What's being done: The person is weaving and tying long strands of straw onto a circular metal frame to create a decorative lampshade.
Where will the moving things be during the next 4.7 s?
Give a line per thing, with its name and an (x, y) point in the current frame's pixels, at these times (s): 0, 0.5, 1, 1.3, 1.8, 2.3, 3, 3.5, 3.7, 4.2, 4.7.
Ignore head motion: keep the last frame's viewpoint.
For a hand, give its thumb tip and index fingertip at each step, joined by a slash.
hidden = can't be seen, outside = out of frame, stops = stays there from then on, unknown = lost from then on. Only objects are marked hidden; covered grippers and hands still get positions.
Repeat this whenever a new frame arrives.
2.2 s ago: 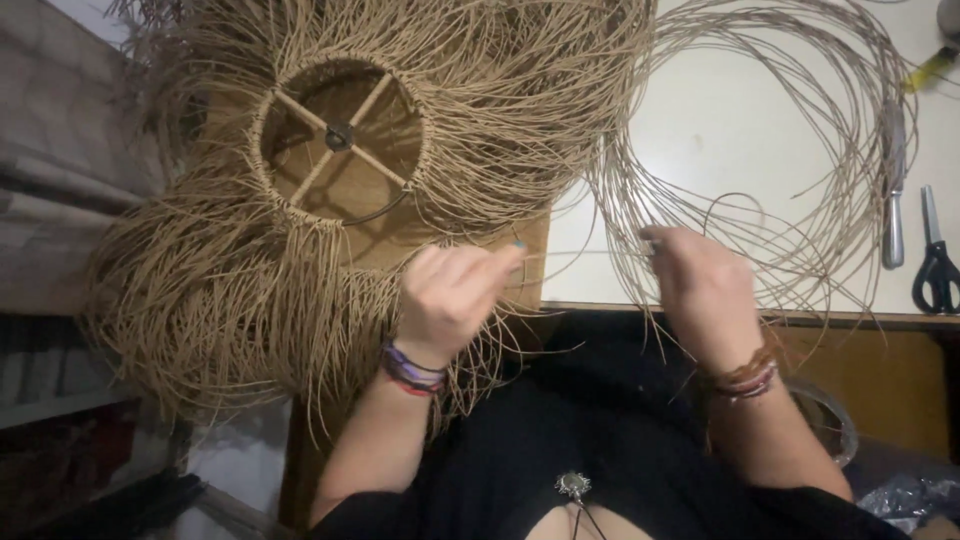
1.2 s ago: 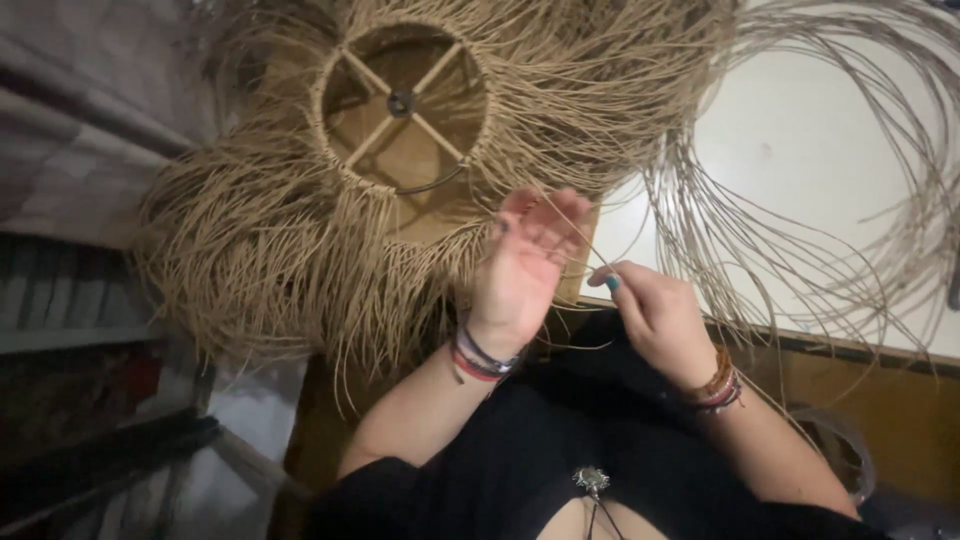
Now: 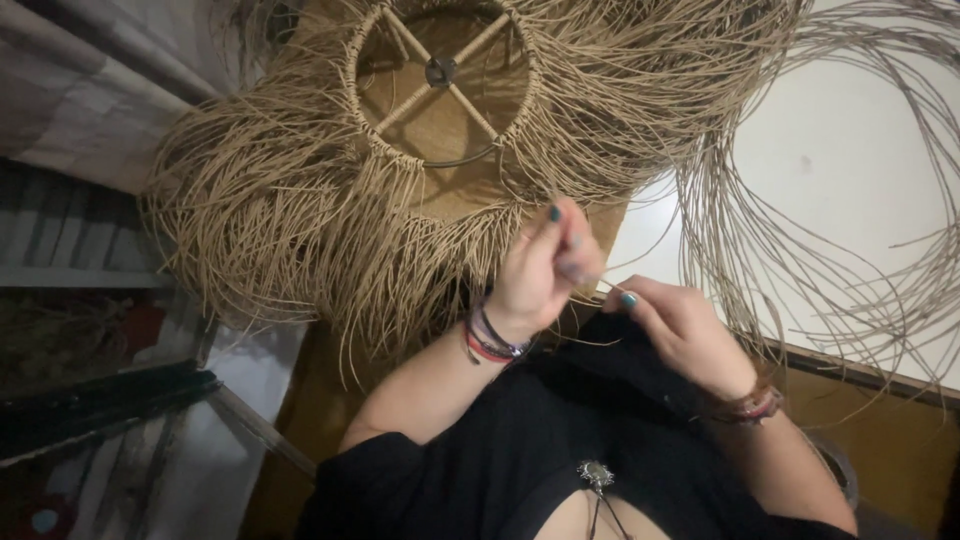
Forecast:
long tan straw strand: (605, 282) (609, 276) (644, 267) (593, 260) (541, 271) (524, 295) (466, 164) (490, 171) (475, 114) (483, 180) (473, 243)
left hand: (554, 205)/(573, 240) (526, 226)/(466, 154) (557, 258)/(565, 267) (500, 239)/(516, 246) (454, 264)/(469, 270) (397, 280)/(402, 228) (454, 156)/(447, 145) (511, 194)/(520, 188) (501, 147)/(511, 143) (472, 172)/(469, 148) (407, 310)/(391, 227)
right hand: (627, 294)/(604, 299) (670, 289)/(674, 292) (716, 281)/(734, 311) (665, 289)/(673, 315) (626, 290)/(607, 282) (582, 256)/(575, 266) (481, 169)/(473, 124) (501, 223)/(495, 214) (516, 195)/(511, 163) (502, 209)/(491, 225) (486, 209)/(474, 227)

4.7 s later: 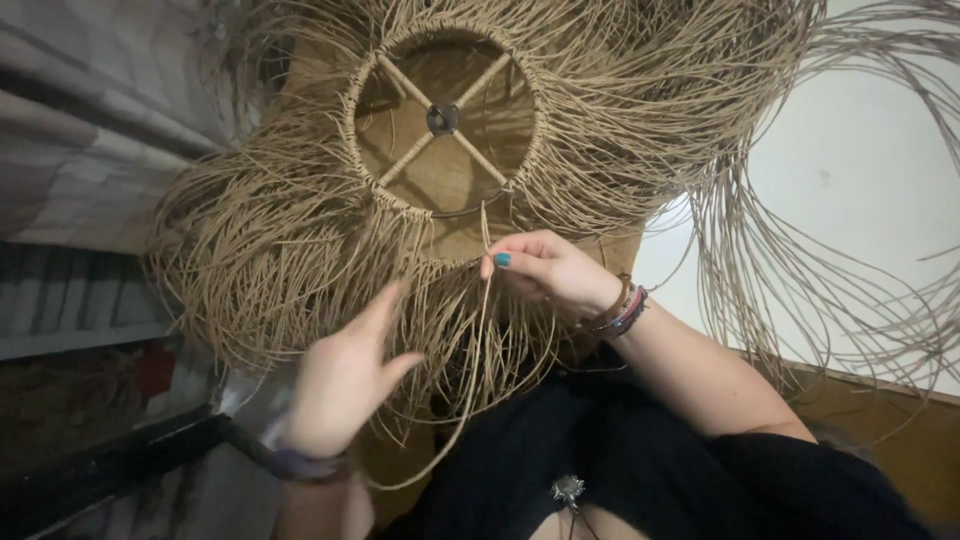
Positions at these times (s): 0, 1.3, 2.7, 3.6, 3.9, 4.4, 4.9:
long tan straw strand: (486, 293) (450, 210) (567, 424) (399, 273) hidden hidden hidden
left hand: (422, 361)/(400, 278) (326, 138)/(383, 166) (454, 209)/(471, 198) (367, 328)/(368, 305) (500, 318)/(518, 301) (742, 266)/(748, 247) (780, 158)/(821, 133)
right hand: (497, 257)/(486, 277) (506, 259)/(501, 261) (491, 229)/(473, 194) (435, 220)/(426, 208) (540, 282)/(528, 256) (757, 279)/(763, 271) (873, 294)/(859, 270)

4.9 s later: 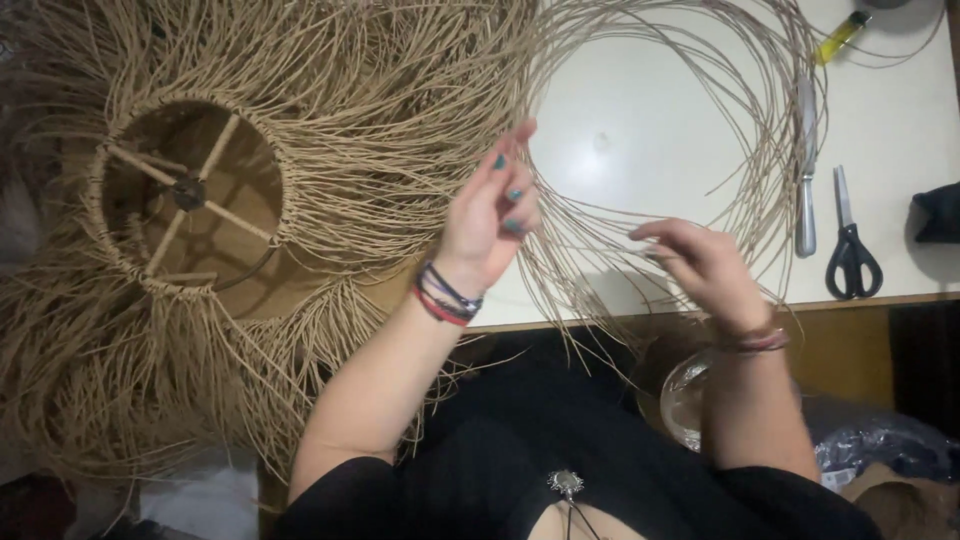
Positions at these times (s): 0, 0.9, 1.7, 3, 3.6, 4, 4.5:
long tan straw strand: (531, 162) (554, 281) (544, 361) (417, 338) (429, 304) (442, 317) (422, 339)
left hand: (504, 152)/(531, 120) (514, 360)/(521, 355) (507, 292)/(525, 292) (228, 286)/(265, 277) (263, 281)/(310, 280) (383, 297)/(405, 276) (391, 308)/(419, 292)
right hand: (647, 247)/(630, 228) (563, 200)/(530, 195) (567, 226)/(538, 228) (468, 318)/(450, 323) (490, 311)/(482, 326) (488, 318)/(473, 312) (447, 355)/(443, 365)

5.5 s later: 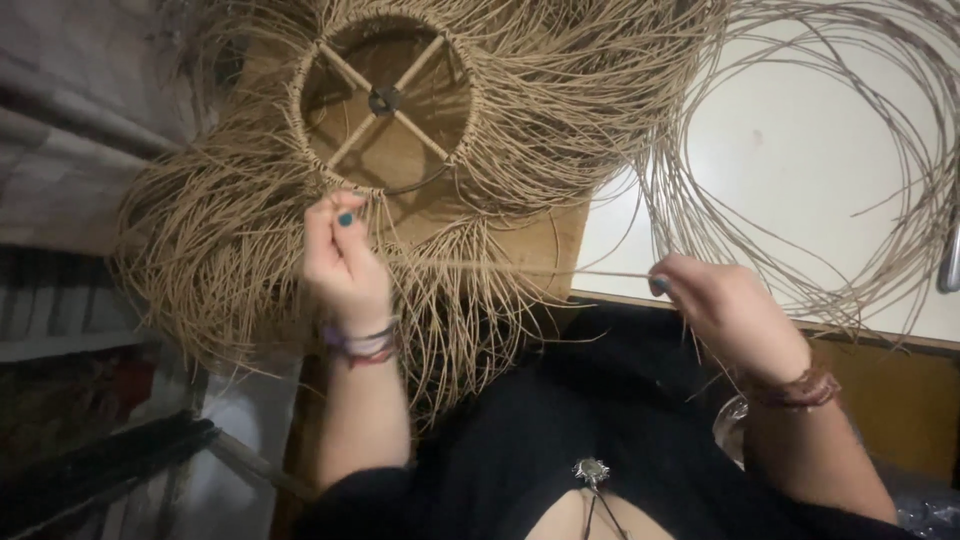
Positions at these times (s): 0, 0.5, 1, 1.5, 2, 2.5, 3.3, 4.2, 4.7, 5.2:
long tan straw strand: (518, 268) (507, 308) (555, 241) (539, 288) (555, 395) (527, 334) (424, 184) (458, 194) (449, 213) (429, 197)
left hand: (341, 212)/(362, 204) (608, 302)/(596, 289) (474, 247)/(489, 252) (500, 296)/(510, 301) (465, 431)/(479, 417) (445, 368)/(460, 363) (436, 233)/(421, 203) (433, 173)/(428, 145) (417, 250)/(416, 208) (459, 271)/(465, 225)
right hand: (658, 284)/(655, 282) (613, 298)/(619, 299) (681, 278)/(683, 278) (673, 297)/(663, 208) (648, 392)/(628, 393) (624, 310)/(621, 314) (443, 175)/(453, 171) (487, 201)/(476, 198) (465, 221)/(460, 236) (454, 230)/(444, 241)

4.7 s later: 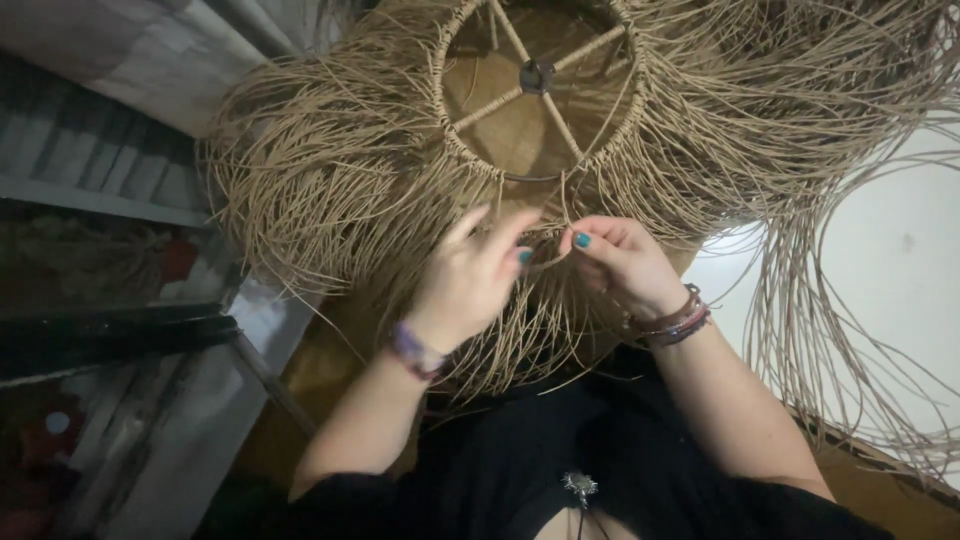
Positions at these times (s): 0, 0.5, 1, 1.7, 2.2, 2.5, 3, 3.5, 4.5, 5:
long tan straw strand: (564, 222) (550, 198) (552, 209) (546, 200) (537, 176) (538, 187) (507, 216) (512, 199) (516, 208) (516, 260)
left hand: (519, 248)/(539, 209) (560, 289)/(583, 244) (446, 195)/(458, 192) (502, 112)/(498, 166) (465, 46)/(489, 101) (551, 239)/(549, 266) (478, 259)/(479, 220) (459, 245)/(470, 243) (493, 242)/(503, 264) (505, 211)/(498, 216)
right hand: (575, 234)/(563, 246) (557, 238)/(540, 245) (565, 236)/(553, 251) (573, 228)/(568, 218) (574, 240)/(575, 243) (586, 234)/(568, 227) (513, 243)/(510, 214) (534, 235)/(515, 237) (525, 265)/(520, 289) (542, 268)/(542, 255)

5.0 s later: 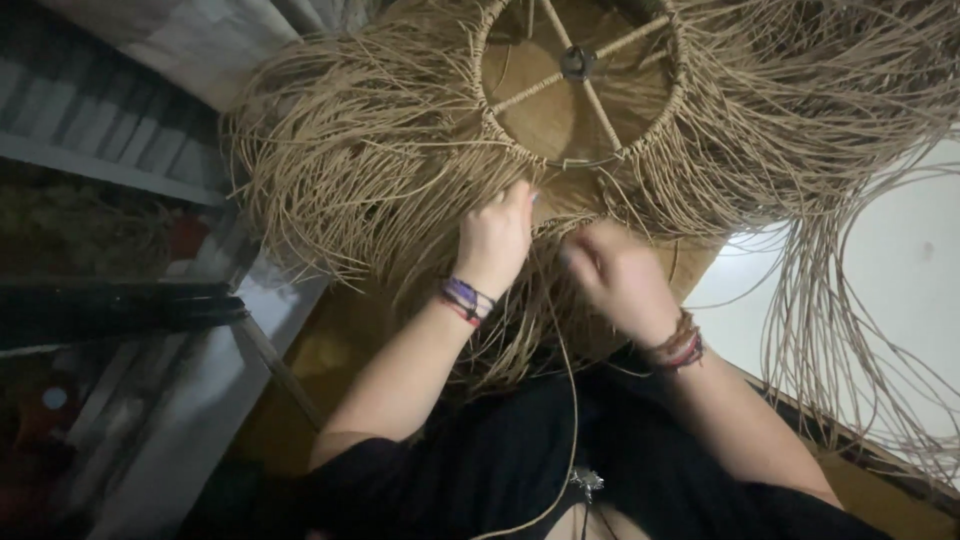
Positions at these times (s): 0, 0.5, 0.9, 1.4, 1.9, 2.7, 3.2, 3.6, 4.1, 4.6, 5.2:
long tan straw strand: (543, 247) (544, 205) (543, 265) (529, 271) (527, 269) (539, 267) (535, 265) (555, 260) (500, 297) (463, 216) hidden
left hand: (534, 198)/(526, 203) (536, 220)/(536, 202) (542, 183)/(562, 189) (551, 183)/(563, 199) (547, 180)/(556, 205) (555, 190)/(563, 194) (554, 183)/(560, 202) (550, 180)/(559, 194) (521, 198)/(528, 190) (431, 242)/(437, 232) (499, 250)/(502, 220)
right hand: (571, 256)/(571, 243) (576, 210)/(594, 171) (589, 211)/(603, 174) (555, 227)/(563, 229) (552, 246)/(568, 251) (572, 172)/(568, 152) (572, 175)/(567, 156) (574, 176)/(578, 166) (550, 169)/(564, 170) (545, 161)/(524, 132) (522, 174)/(497, 152)

